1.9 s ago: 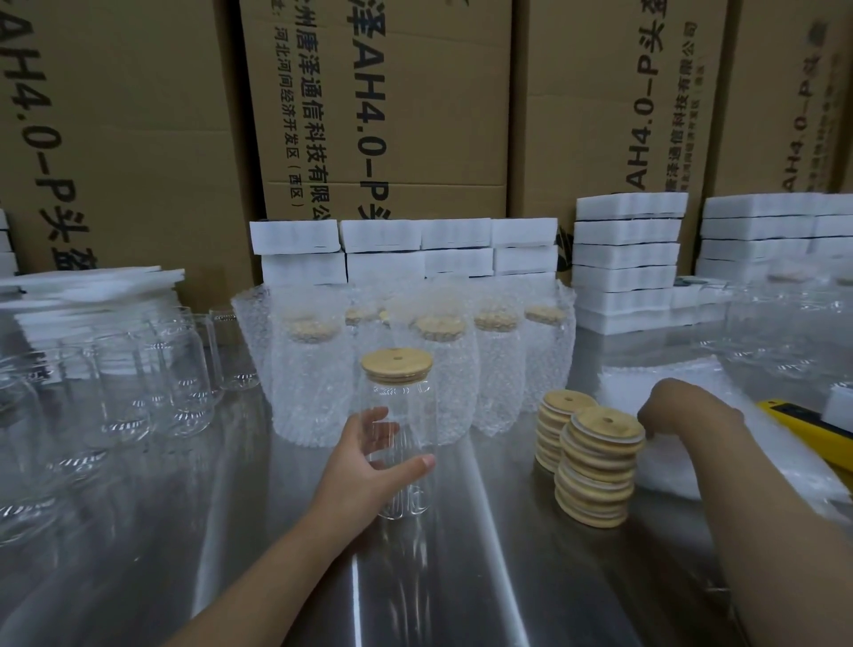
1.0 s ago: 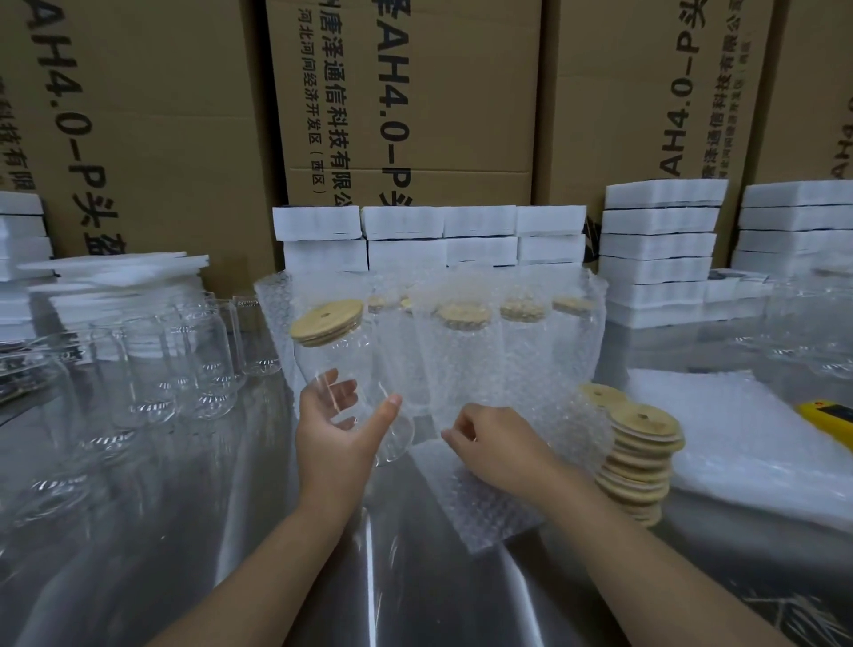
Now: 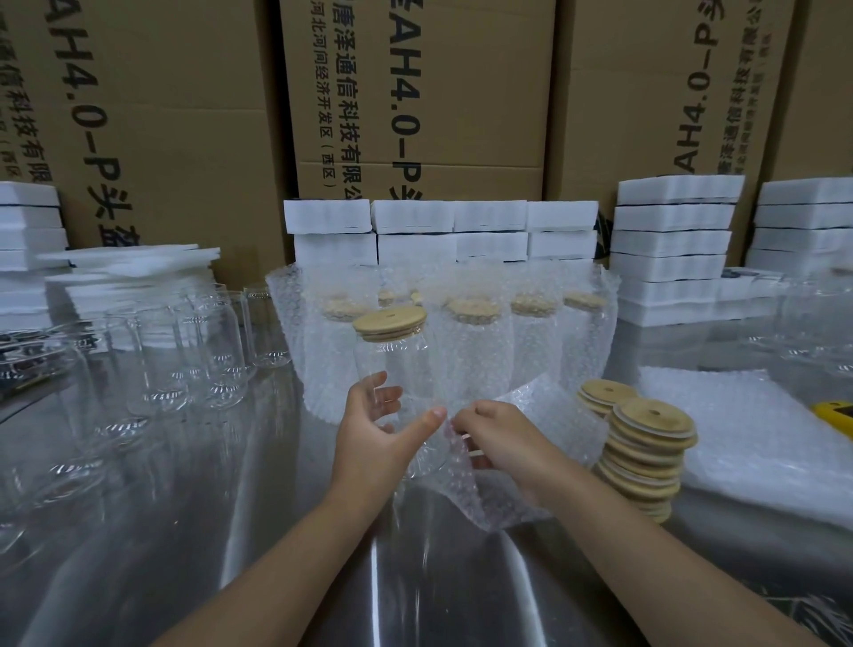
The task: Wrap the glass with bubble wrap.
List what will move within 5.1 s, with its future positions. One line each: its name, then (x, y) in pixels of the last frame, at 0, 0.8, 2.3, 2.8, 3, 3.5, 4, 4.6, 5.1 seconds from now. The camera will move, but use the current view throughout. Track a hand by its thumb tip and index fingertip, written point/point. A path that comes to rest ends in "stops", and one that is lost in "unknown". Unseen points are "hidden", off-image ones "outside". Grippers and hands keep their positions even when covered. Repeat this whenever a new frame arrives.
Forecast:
clear glass with wooden lid: (404, 394) (475, 378) (508, 368) (473, 381) (465, 386) (432, 385) (444, 378) (466, 384) (433, 381)
bubble wrap bag: (513, 451) (492, 440) (497, 430) (480, 428) (475, 429) (463, 437) (456, 420) (467, 407) (440, 388)
left hand: (445, 413)/(395, 373) (407, 387)/(419, 397) (450, 408)/(415, 361) (491, 467)/(423, 376) (484, 464)/(420, 367) (446, 402)/(378, 344) (456, 419)/(373, 333) (489, 464)/(428, 366) (480, 436)/(395, 357)
right hand: (449, 419)/(445, 431) (436, 388)/(478, 358) (454, 371)/(507, 348) (431, 394)/(479, 352) (420, 409)/(472, 358) (418, 423)/(459, 329) (412, 439)/(457, 354) (426, 415)/(480, 338) (415, 427)/(477, 328)

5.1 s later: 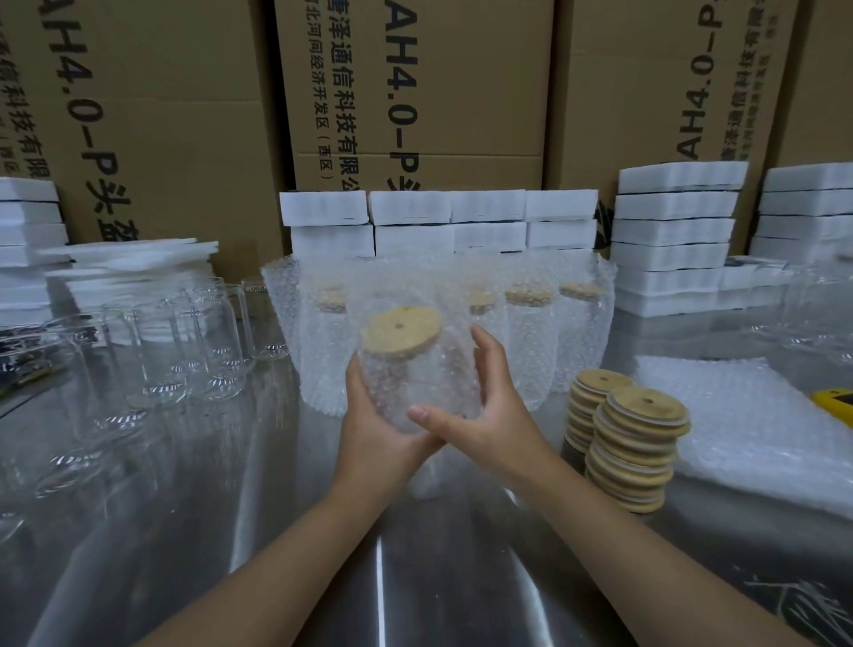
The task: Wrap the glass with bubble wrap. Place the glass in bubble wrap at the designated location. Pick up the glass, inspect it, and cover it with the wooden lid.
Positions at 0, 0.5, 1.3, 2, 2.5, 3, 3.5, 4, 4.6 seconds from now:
clear glass with wooden lid: (414, 368) (456, 373) (391, 354) (399, 352) stops
bubble wrap bag: (417, 374) (455, 364) (389, 342) (397, 344) stops
clear drinking glass: (217, 347) (217, 347) (217, 347) (217, 347) (214, 344) (275, 374) (386, 403) (409, 403) (392, 413)
left hand: (470, 424)/(387, 347) (487, 442)/(408, 325) (421, 370)/(338, 315) (338, 353)/(327, 384) (220, 329)/(201, 295) (303, 370)/(297, 374) (413, 417)/(411, 402) (433, 482)/(385, 339) (411, 455)/(385, 376)
right hand: (404, 415)/(467, 317) (408, 408)/(484, 310) (425, 405)/(454, 331) (429, 411)/(441, 350) (417, 421)/(416, 367) (418, 421)/(420, 369) (396, 456)/(422, 357) (384, 454)/(434, 348) (376, 453)/(399, 347)

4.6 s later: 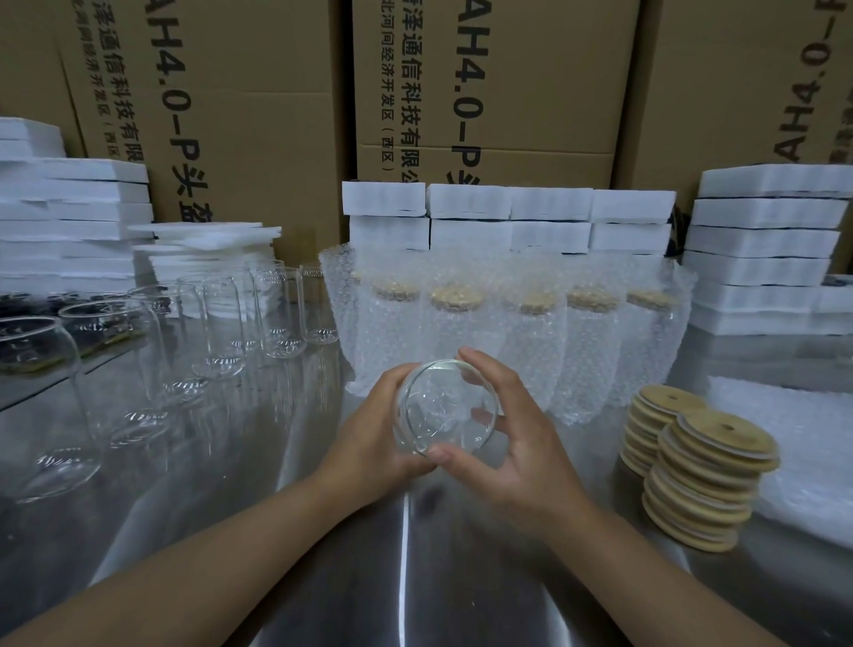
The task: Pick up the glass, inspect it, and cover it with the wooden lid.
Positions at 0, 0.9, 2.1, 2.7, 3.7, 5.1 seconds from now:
clear drinking glass: (446, 407) (461, 409) (447, 388) (394, 380) (442, 404) (457, 436)
left hand: (456, 453)/(435, 369) (449, 456)/(434, 359) (449, 444)/(419, 338) (432, 389)/(420, 376) (421, 388)/(469, 427) (477, 434)/(485, 405)
right hand: (425, 447)/(455, 340) (460, 400)/(473, 364) (472, 393)/(486, 343) (435, 420)/(444, 373) (421, 462)/(459, 358) (455, 406)/(459, 333)

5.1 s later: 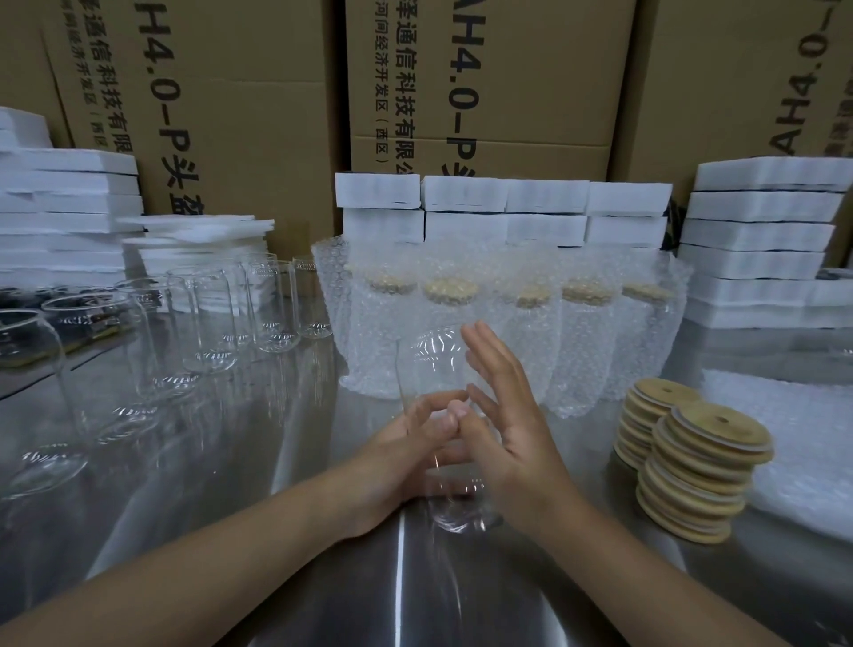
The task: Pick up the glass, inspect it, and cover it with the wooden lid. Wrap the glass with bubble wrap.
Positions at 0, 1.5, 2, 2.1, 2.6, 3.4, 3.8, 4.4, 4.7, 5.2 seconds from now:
clear drinking glass: (449, 430) (474, 410) (470, 414) (470, 414) (477, 407) (425, 400) (437, 397) (449, 400) stops
round wooden lid: (721, 427) (721, 427) (721, 427) (721, 427) (721, 427) (707, 420) (584, 308) (474, 340) (469, 347) (465, 348)
left hand: (470, 428)/(479, 399) (436, 381)/(468, 399) (487, 419)/(480, 415) (472, 422)/(473, 404) (461, 401)/(475, 396) (464, 423)/(415, 351) (469, 437)/(427, 355) (489, 457)/(445, 361) (490, 453)/(444, 360) (489, 449)/(440, 351)
right hand: (447, 399)/(451, 325) (466, 382)/(506, 320) (457, 385)/(514, 322) (460, 383)/(512, 318) (464, 364)/(507, 312) (651, 411)/(687, 378) (543, 304)/(585, 280) (461, 360)/(466, 302) (463, 365)/(452, 312) (448, 384)/(444, 317)

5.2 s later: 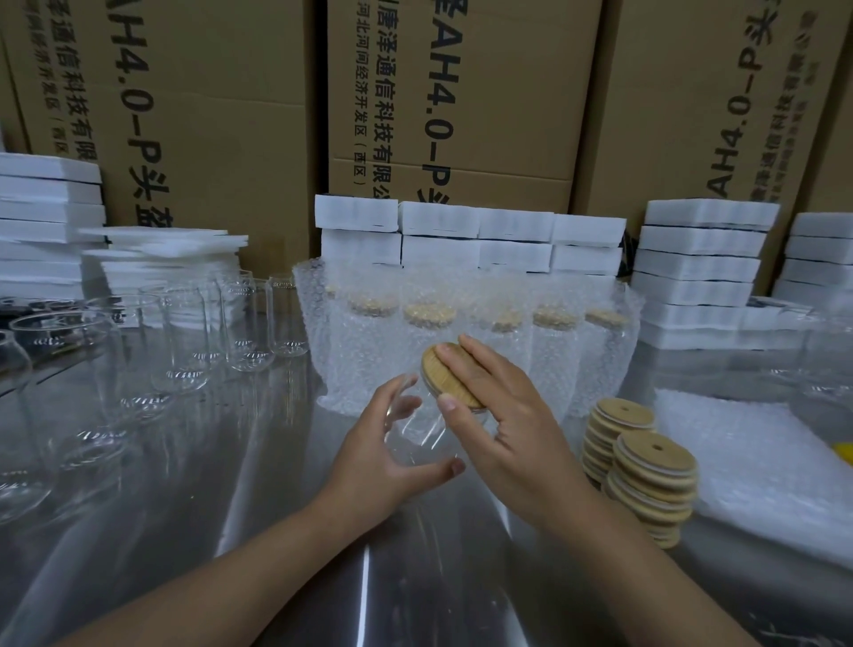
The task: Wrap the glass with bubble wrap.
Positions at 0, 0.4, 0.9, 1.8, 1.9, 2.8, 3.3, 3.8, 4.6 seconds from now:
clear drinking glass: (426, 423) (415, 425) (409, 420) (356, 382) (353, 380) (384, 400) (416, 423) (488, 380) (493, 384)
round wooden lid: (456, 378) (422, 355) (409, 348) (334, 309) (330, 306) (369, 319) (445, 354) (530, 329) (522, 316)
bubble wrap bag: (753, 460) (753, 460) (770, 453) (456, 504) (457, 504) (473, 491) (460, 496) (459, 444) (463, 455)
left hand: (469, 467)/(421, 374) (446, 452)/(404, 377) (437, 437)/(393, 373) (383, 386)/(341, 338) (379, 384)/(338, 335) (409, 405)/(382, 355) (380, 379)/(409, 353) (397, 404)/(409, 403) (463, 477)/(411, 364)
right hand: (435, 408)/(432, 346) (737, 387)/(748, 367) (758, 407)/(771, 441) (393, 495)/(418, 478) (373, 518)/(406, 492) (446, 455)/(435, 475) (395, 439)/(436, 384) (451, 383)/(508, 359) (450, 382)/(512, 344)

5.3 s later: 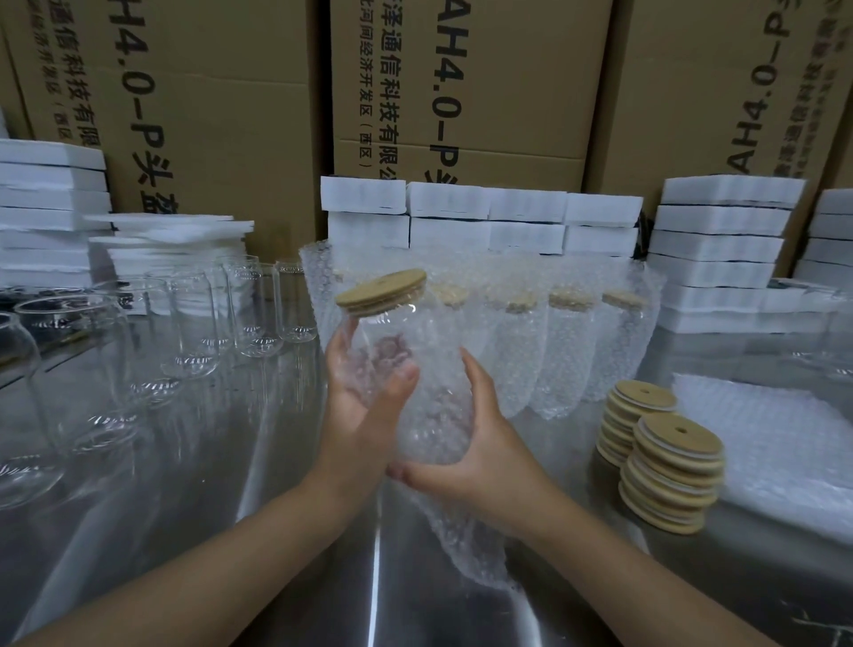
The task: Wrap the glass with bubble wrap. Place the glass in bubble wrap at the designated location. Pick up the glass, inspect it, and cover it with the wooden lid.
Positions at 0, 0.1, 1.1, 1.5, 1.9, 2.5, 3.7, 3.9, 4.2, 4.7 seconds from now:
clear drinking glass: (408, 370) (422, 368) (458, 374) (637, 253) (695, 318) (655, 361) (647, 352) stops
round wooden lid: (381, 291) (399, 292) (461, 327) (671, 199) (720, 262) (668, 313) (664, 301) stops
bubble wrap bag: (437, 434) (441, 428) (460, 384) (620, 232) (690, 310) (656, 347) (647, 336) stops
left hand: (426, 379)/(366, 314) (454, 399)/(374, 311) (477, 434)/(455, 353) (479, 454)/(435, 348) (473, 447)/(451, 361) (466, 440)/(461, 378) (300, 296)/(259, 248) (289, 318)/(249, 267) (286, 300)/(254, 248) (288, 309)/(261, 260)
right hand: (385, 479)/(458, 338) (390, 460)/(471, 336) (415, 404)/(491, 286) (575, 246)/(698, 189) (653, 284)/(750, 254) (617, 332)/(688, 306) (396, 439)/(402, 446) stops

